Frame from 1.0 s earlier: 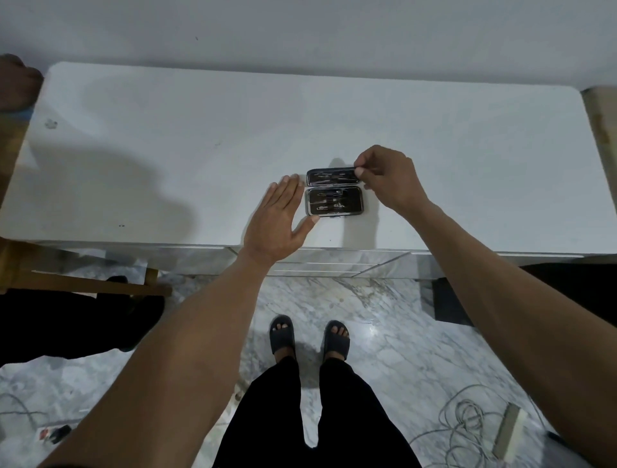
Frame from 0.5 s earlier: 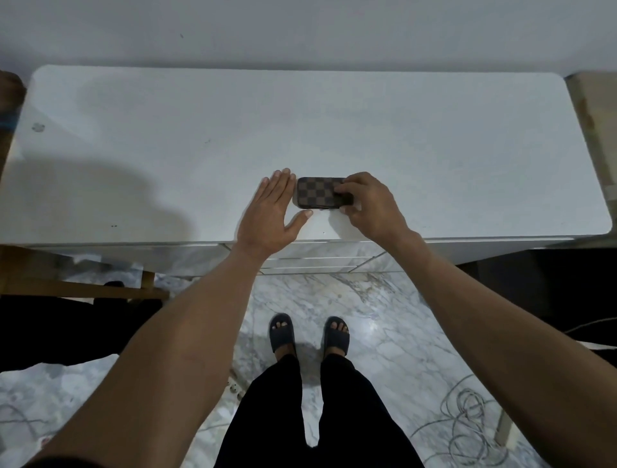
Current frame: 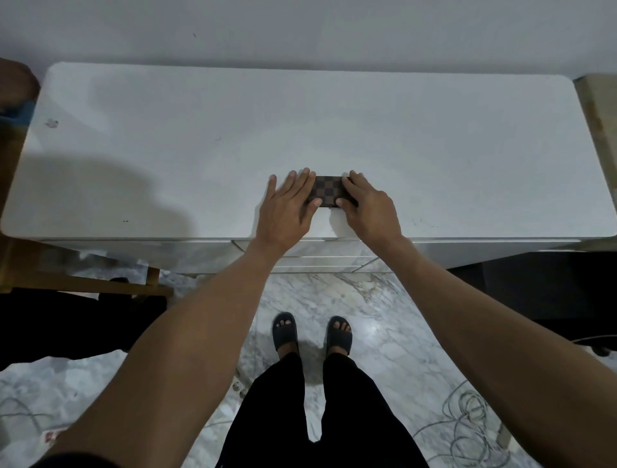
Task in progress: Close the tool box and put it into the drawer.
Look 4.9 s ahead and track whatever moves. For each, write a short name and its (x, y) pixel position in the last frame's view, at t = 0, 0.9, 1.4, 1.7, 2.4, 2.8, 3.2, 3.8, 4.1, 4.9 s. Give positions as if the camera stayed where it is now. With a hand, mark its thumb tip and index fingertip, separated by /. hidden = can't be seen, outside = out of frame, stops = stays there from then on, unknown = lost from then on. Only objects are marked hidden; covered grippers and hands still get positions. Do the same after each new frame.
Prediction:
brown checkered tool box: (328, 191) (334, 193) (334, 193) (334, 193) (334, 193) (334, 193) (334, 193) (327, 192) (325, 195) (324, 283)
white drawer: (314, 249) (314, 249) (314, 249) (318, 247) (321, 266) (321, 278) stops
left hand: (314, 196)/(307, 173) (294, 273)/(286, 244) (290, 271)/(266, 239) (281, 266)/(264, 240) (285, 314)/(262, 284) (281, 341)/(264, 309) (277, 267)/(265, 249) (283, 211)/(260, 179) (283, 212)/(260, 179) (280, 216)/(257, 185)
right hand: (341, 199)/(344, 180) (341, 256)/(356, 222) (358, 278)/(375, 246) (354, 275)/(375, 241) (359, 320)/(378, 286) (364, 341)/(380, 311) (362, 262)/(369, 240) (321, 208)/(332, 174) (317, 210)/(330, 180) (317, 291)/(325, 258)

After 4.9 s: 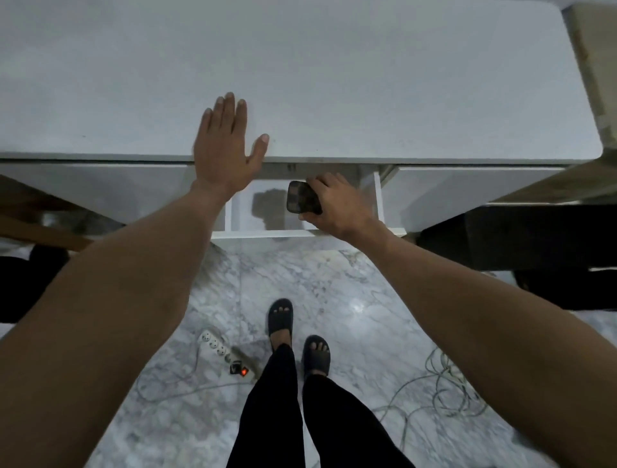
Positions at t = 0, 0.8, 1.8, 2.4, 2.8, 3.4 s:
brown checkered tool box: (309, 198) (294, 199) (325, 232) (325, 232) (325, 232) hidden
white drawer: (303, 212) (303, 212) (303, 212) (306, 211) (306, 197) (303, 186)
left hand: (261, 133)/(235, 100) (258, 131)/(231, 98) (267, 202)/(245, 173) (275, 266)/(244, 231) (274, 231)/(245, 193) (267, 202)/(246, 169)
right hand: (302, 218)/(310, 184) (297, 223)/(303, 195) (343, 224)/(358, 198) (346, 271)/(364, 229) (342, 236)/(362, 195) (333, 199)/(360, 166)

